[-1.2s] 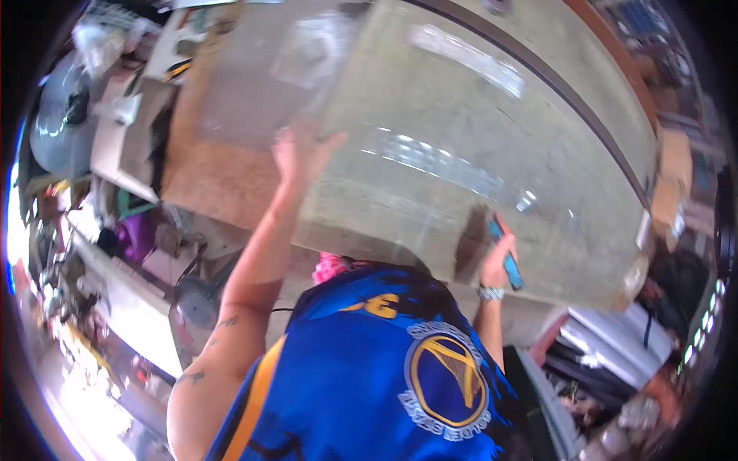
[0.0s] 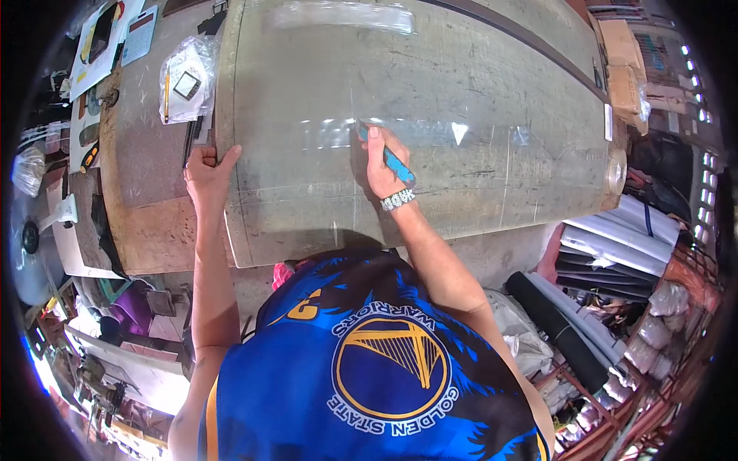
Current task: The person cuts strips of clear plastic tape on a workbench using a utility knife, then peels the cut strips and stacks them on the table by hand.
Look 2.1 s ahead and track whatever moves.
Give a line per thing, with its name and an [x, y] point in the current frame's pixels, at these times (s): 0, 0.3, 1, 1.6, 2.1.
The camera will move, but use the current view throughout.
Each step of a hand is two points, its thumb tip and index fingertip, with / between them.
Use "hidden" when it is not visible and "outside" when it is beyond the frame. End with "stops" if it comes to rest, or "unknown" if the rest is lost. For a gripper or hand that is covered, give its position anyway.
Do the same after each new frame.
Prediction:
blue utility knife: [389, 157] [385, 156] [377, 157] [383, 198] [446, 181]
left hand: [236, 148]/[216, 156] [236, 148]/[216, 156] [341, 123]/[362, 118] [333, 122]/[360, 117] [346, 196]/[325, 169]
right hand: [374, 129]/[366, 130] [370, 128]/[363, 129] [363, 130]/[360, 127] [363, 181]/[365, 185] [448, 189]/[456, 174]

